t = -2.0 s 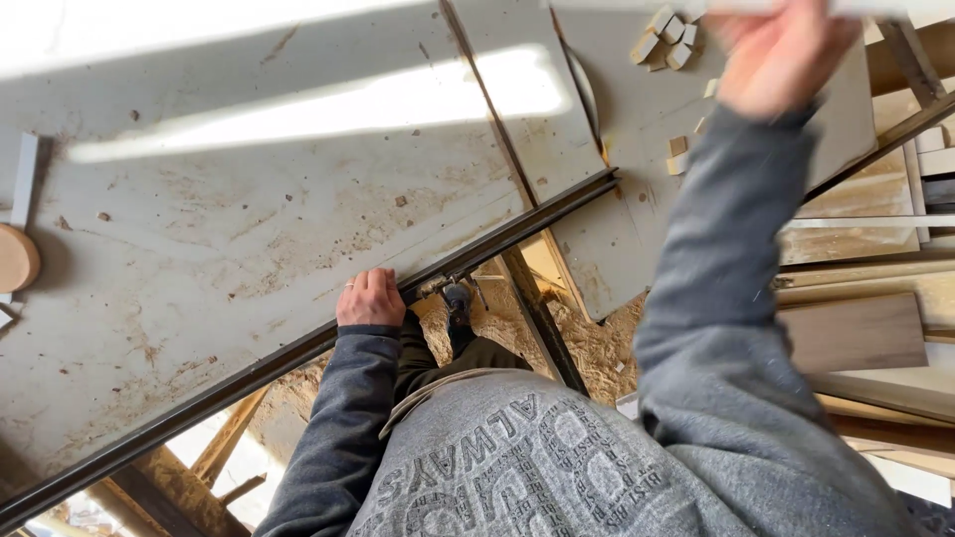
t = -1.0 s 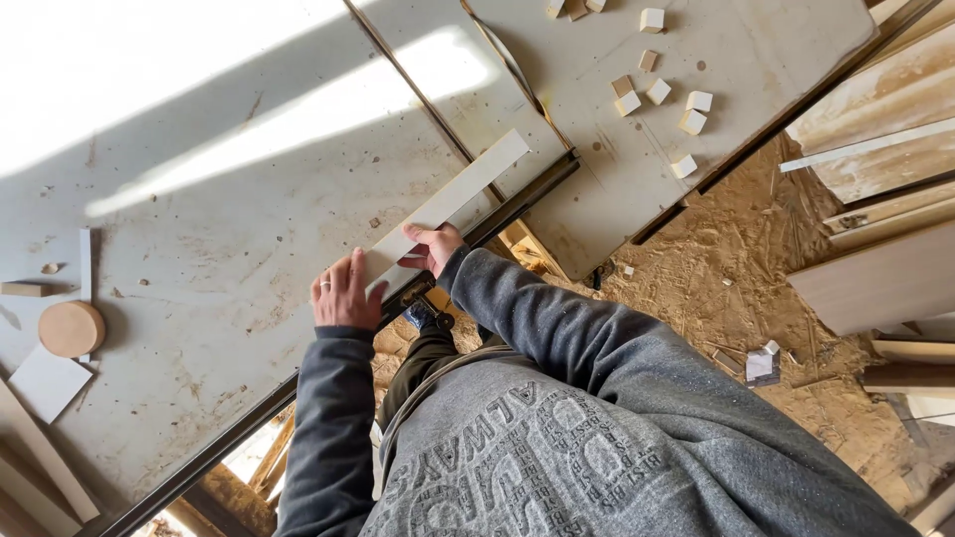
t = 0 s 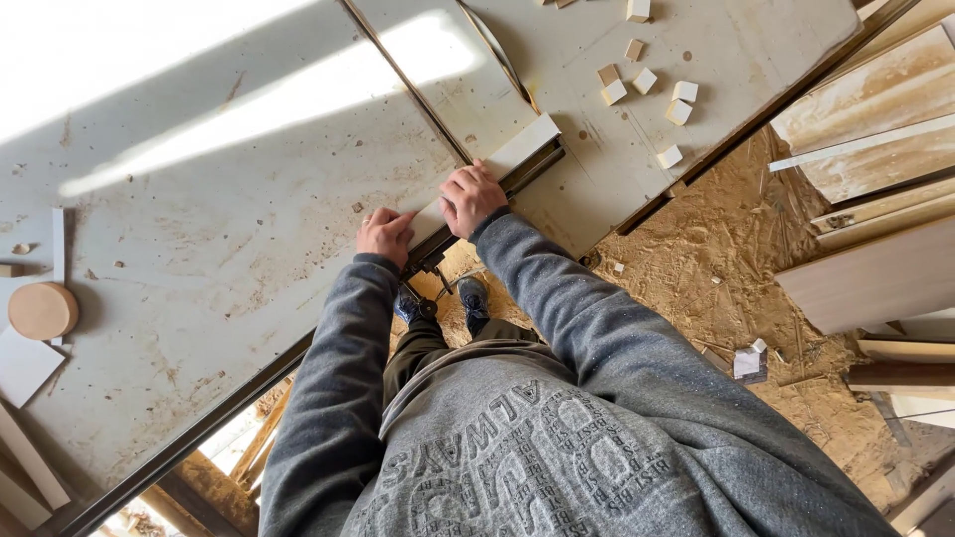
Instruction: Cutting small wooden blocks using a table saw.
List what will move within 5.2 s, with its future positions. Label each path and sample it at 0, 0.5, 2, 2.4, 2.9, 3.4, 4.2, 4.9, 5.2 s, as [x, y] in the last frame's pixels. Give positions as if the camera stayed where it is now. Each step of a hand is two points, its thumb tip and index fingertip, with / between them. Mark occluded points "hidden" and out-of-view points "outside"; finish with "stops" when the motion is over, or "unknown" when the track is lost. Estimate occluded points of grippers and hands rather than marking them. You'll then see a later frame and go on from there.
long white laminated wood strip: [464, 189] [472, 185] [448, 164] [426, 141] [405, 112] [437, 163] [467, 191] [472, 173] [460, 156]
sliding saw table with dark metal fence: [258, 209] [259, 211] [239, 195] [225, 176] [209, 152] [242, 191] [250, 216] [258, 207] [246, 193]
left hand: [412, 231]/[414, 214] [420, 237]/[412, 217] [370, 226]/[366, 209] [354, 201]/[351, 187] [337, 175]/[336, 161] [375, 219]/[370, 203] [399, 256]/[393, 233] [399, 238]/[396, 216] [386, 222]/[383, 201]
right hand: [442, 200]/[445, 192] [447, 199]/[448, 192] [424, 171]/[426, 169] [407, 145]/[408, 143] [392, 114]/[394, 115] [427, 165]/[429, 164] [442, 210]/[444, 198] [449, 185]/[453, 181] [437, 166]/[441, 165]

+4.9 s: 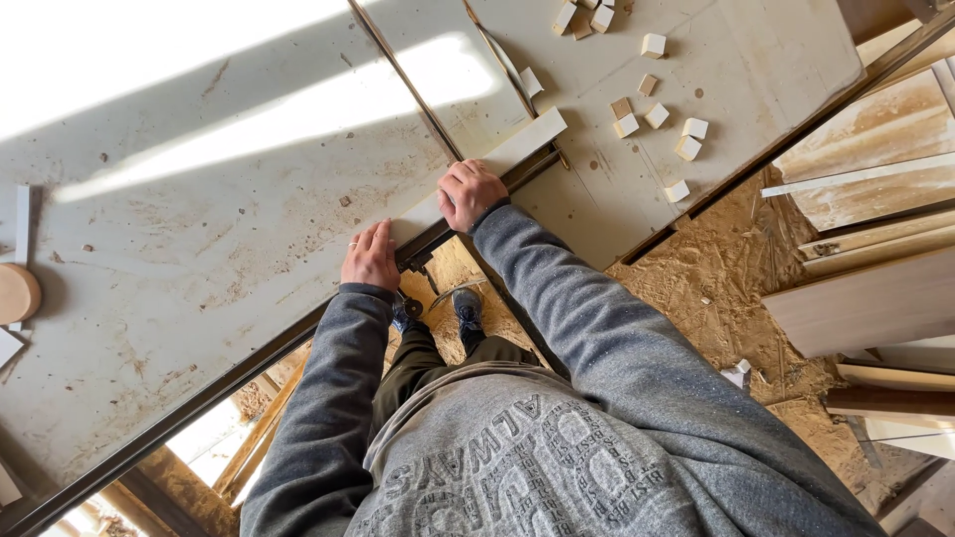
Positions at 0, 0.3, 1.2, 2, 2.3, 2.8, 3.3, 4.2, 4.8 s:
long white laminated wood strip: [466, 180] [454, 162] [418, 111] [455, 173] [466, 181] [469, 182] [467, 165] [431, 111] [468, 174]
sliding saw table with dark metal fence: [246, 201] [235, 185] [206, 134] [239, 188] [240, 200] [240, 206] [239, 192] [213, 143] [245, 192]
left hand: [388, 241]/[386, 219] [376, 224]/[374, 203] [348, 166]/[347, 149] [382, 235]/[380, 214] [388, 244]/[387, 218] [389, 250]/[390, 223] [386, 232]/[387, 206] [361, 175]/[360, 152] [393, 239]/[394, 212]
right hand: [441, 190]/[445, 187] [430, 172]/[434, 170] [399, 113]/[403, 113] [438, 182]/[440, 180] [442, 189]/[443, 184] [445, 191]/[446, 188] [443, 172]/[444, 169] [414, 115]/[417, 116] [451, 181]/[452, 180]

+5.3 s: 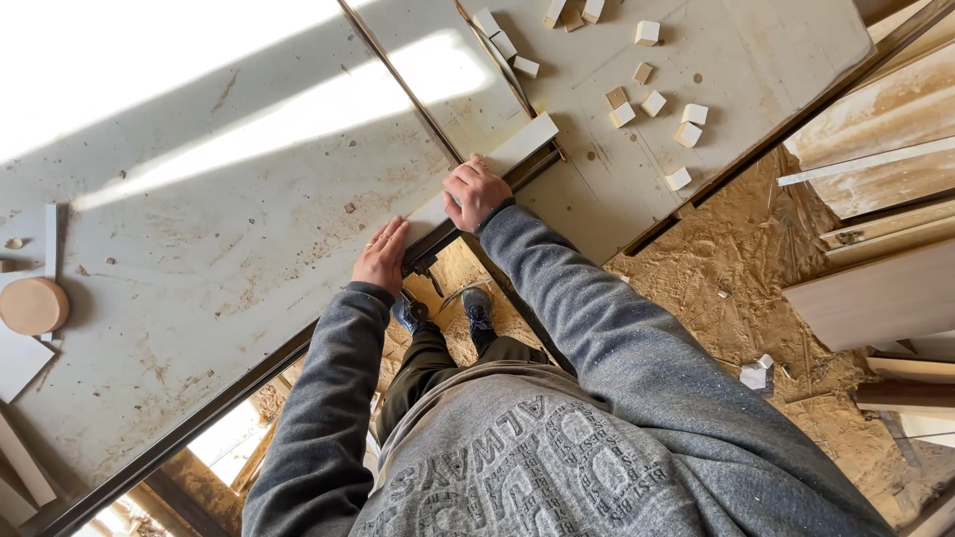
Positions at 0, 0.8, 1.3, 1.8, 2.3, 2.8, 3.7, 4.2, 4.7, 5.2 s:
long white laminated wood strip: [475, 178] [478, 142] [477, 113] [469, 101] [465, 96] [473, 127] [482, 160] [477, 147] [462, 112] [437, 84]
sliding saw table with dark metal fence: [251, 210] [257, 179] [257, 155] [256, 141] [252, 140] [256, 161] [253, 194] [251, 181] [236, 149] [221, 129]
left hand: [400, 248]/[405, 222] [402, 210]/[406, 186] [402, 186]/[405, 159] [399, 169]/[402, 143] [395, 166]/[397, 140] [401, 194]/[404, 165] [437, 222]/[406, 199] [419, 202]/[403, 186] [403, 168]/[389, 152] [383, 140]/[370, 127]
right hand: [445, 193]/[448, 184] [451, 153]/[453, 152] [452, 125]/[453, 124] [448, 107]/[451, 109] [443, 104]/[445, 105] [452, 133]/[454, 133] [456, 172]/[459, 168] [453, 157]/[455, 155] [437, 118]/[439, 118] [416, 88]/[419, 90]

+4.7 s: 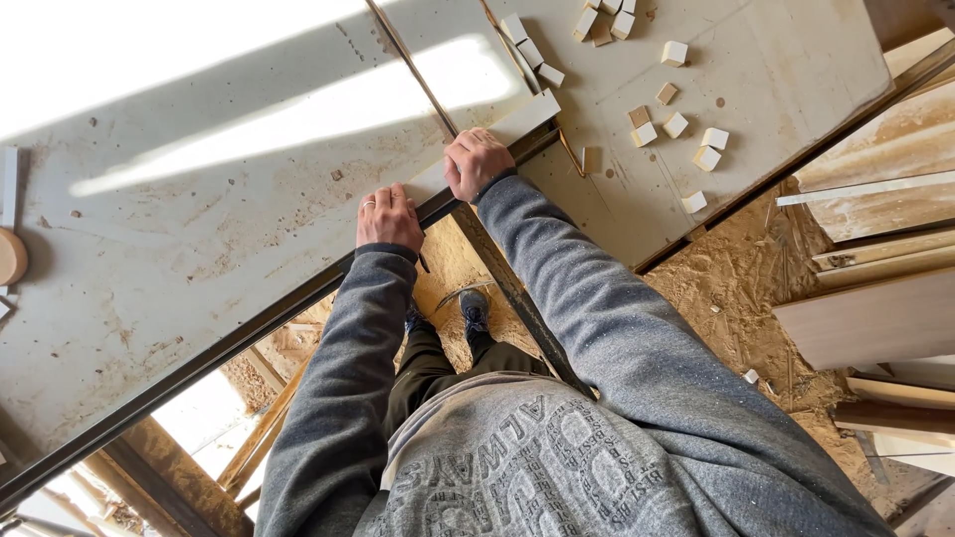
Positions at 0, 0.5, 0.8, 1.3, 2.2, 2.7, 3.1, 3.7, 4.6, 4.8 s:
long white laminated wood strip: [475, 151] [452, 120] [457, 124] [485, 183] [495, 189] [489, 136] [469, 102] [490, 151] [510, 188] [512, 181]
sliding saw table with dark metal fence: [237, 173] [222, 149] [227, 152] [252, 196] [255, 211] [253, 162] [244, 138] [262, 167] [273, 211] [275, 203]
left hand: [409, 201]/[396, 184] [391, 170]/[378, 155] [394, 178]/[382, 161] [424, 231]/[412, 210] [425, 247]/[417, 220] [419, 194]/[413, 169] [408, 158]/[400, 135] [429, 202]/[422, 177] [436, 250]/[435, 219] [437, 243]/[436, 212]
right hand: [449, 155]/[451, 155] [430, 123]/[433, 125] [435, 129]/[437, 132] [465, 189]/[467, 187] [467, 200]/[470, 198] [464, 144]/[465, 145] [446, 107]/[452, 109] [471, 152]/[473, 155] [478, 203]/[482, 201] [480, 195]/[483, 194]

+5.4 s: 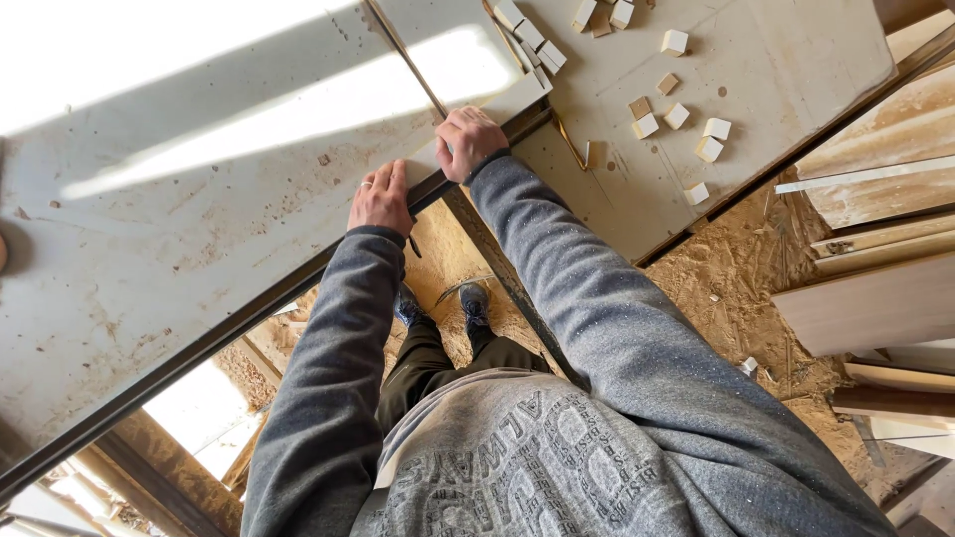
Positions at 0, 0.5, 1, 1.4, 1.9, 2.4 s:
long white laminated wood strip: [472, 130] [455, 103] [477, 158] [488, 191] [491, 239] [664, 208]
sliding saw table with dark metal fence: [225, 161] [214, 144] [234, 186] [241, 220] [255, 260] [255, 260]
left hand: [397, 192]/[397, 159] [393, 162]/[385, 133] [424, 210]/[412, 183] [434, 236]/[421, 220] [411, 288]/[402, 273] [455, 332]/[440, 300]
right hand: [441, 137]/[444, 138] [428, 109]/[433, 111] [454, 168]/[457, 168] [458, 210]/[460, 202] [515, 264]/[551, 228] [656, 201]/[668, 183]

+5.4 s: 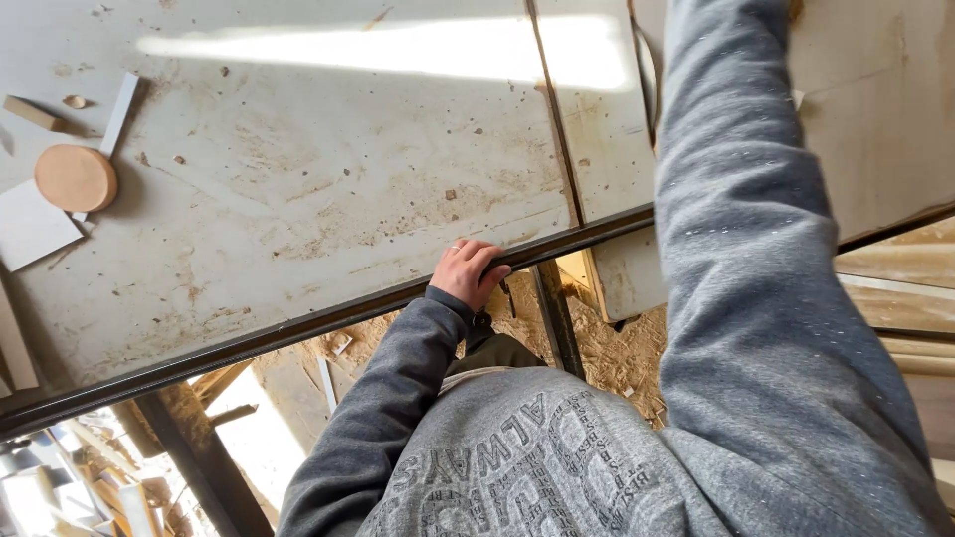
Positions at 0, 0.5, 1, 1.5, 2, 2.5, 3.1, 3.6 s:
shorter white laminated wood strip: hidden [757, 155] [527, 269] [548, 243] [585, 233] [593, 244] [595, 242] [591, 191]
sliding saw table with dark metal fence: [340, 167] [340, 167] [340, 167] [340, 167] [340, 167] [340, 167] [337, 184] [331, 140]
left hand: [504, 270]/[497, 253] [494, 277]/[463, 234] [463, 298]/[456, 266] [492, 270]/[497, 236] [516, 252]/[525, 233] [544, 300]/[525, 240] [529, 288]/[529, 238] [523, 241]/[523, 187]

